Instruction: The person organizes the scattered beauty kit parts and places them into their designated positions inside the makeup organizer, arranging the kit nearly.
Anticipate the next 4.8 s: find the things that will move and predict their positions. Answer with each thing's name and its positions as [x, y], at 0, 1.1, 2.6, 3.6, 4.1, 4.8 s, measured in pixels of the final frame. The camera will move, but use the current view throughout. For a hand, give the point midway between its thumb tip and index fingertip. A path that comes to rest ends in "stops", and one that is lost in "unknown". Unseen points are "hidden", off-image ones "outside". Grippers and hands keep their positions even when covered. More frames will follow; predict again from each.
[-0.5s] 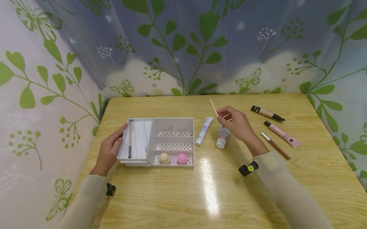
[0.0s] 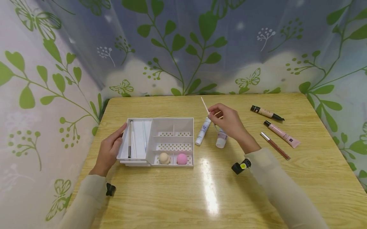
thin white makeup brush: [210, 115] [182, 109] [147, 122] [136, 130] [139, 132] [140, 140]
right hand: [207, 114] [181, 110] [148, 121] [137, 125] [139, 127] [141, 130]

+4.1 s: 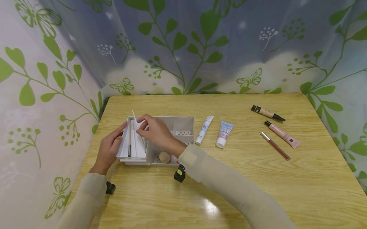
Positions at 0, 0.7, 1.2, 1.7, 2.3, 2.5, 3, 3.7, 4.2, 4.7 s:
thin white makeup brush: [139, 130] [140, 139] stops
right hand: [139, 125] [141, 129] [143, 130] [150, 128] [165, 123] [171, 121] [186, 115] [210, 110] [223, 110] [237, 112]

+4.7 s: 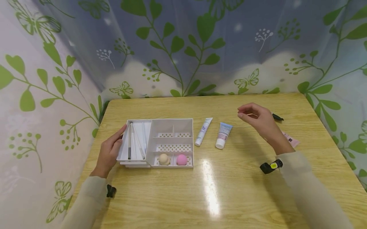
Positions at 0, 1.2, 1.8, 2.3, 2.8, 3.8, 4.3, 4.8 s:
red lip gloss with silver cap: [274, 145] [274, 145] [274, 145] [274, 145] [273, 145] [272, 142] [263, 136] [252, 130]
right hand: [236, 112] [261, 127] [265, 131] [266, 134] [267, 136] [262, 137] [253, 131] [244, 126]

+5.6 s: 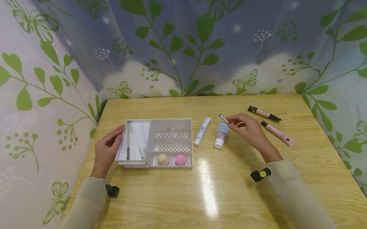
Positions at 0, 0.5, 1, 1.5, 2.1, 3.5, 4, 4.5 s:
red lip gloss with silver cap: [233, 125] [224, 124] [214, 123] [202, 126] [187, 129] [172, 144] [174, 147] [174, 147]
right hand: [225, 122] [217, 120] [206, 120] [195, 122] [180, 127] [168, 142] [169, 140] [177, 136]

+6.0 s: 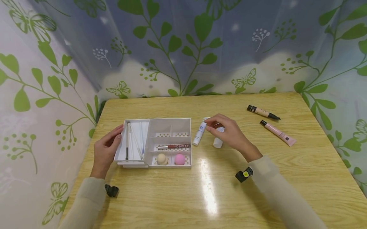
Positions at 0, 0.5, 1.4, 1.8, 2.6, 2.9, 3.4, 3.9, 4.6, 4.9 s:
right hand: [205, 126] [218, 122] [243, 117] [251, 117] [265, 119] [271, 120] [279, 123] [286, 126] [283, 131] [279, 135]

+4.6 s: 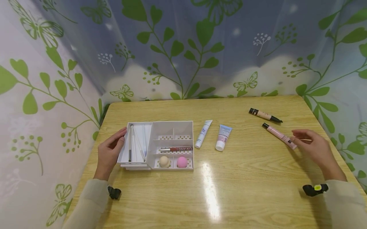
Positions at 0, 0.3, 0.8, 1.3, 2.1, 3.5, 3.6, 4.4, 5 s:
pink tube with black cap: [280, 135] [280, 135] [280, 136] [281, 132] [281, 131] [241, 119] [238, 118] [220, 116] [208, 117]
right hand: [286, 134] [281, 138] [280, 141] [284, 133] [280, 121] [240, 109] [238, 109] [218, 107] [206, 107]

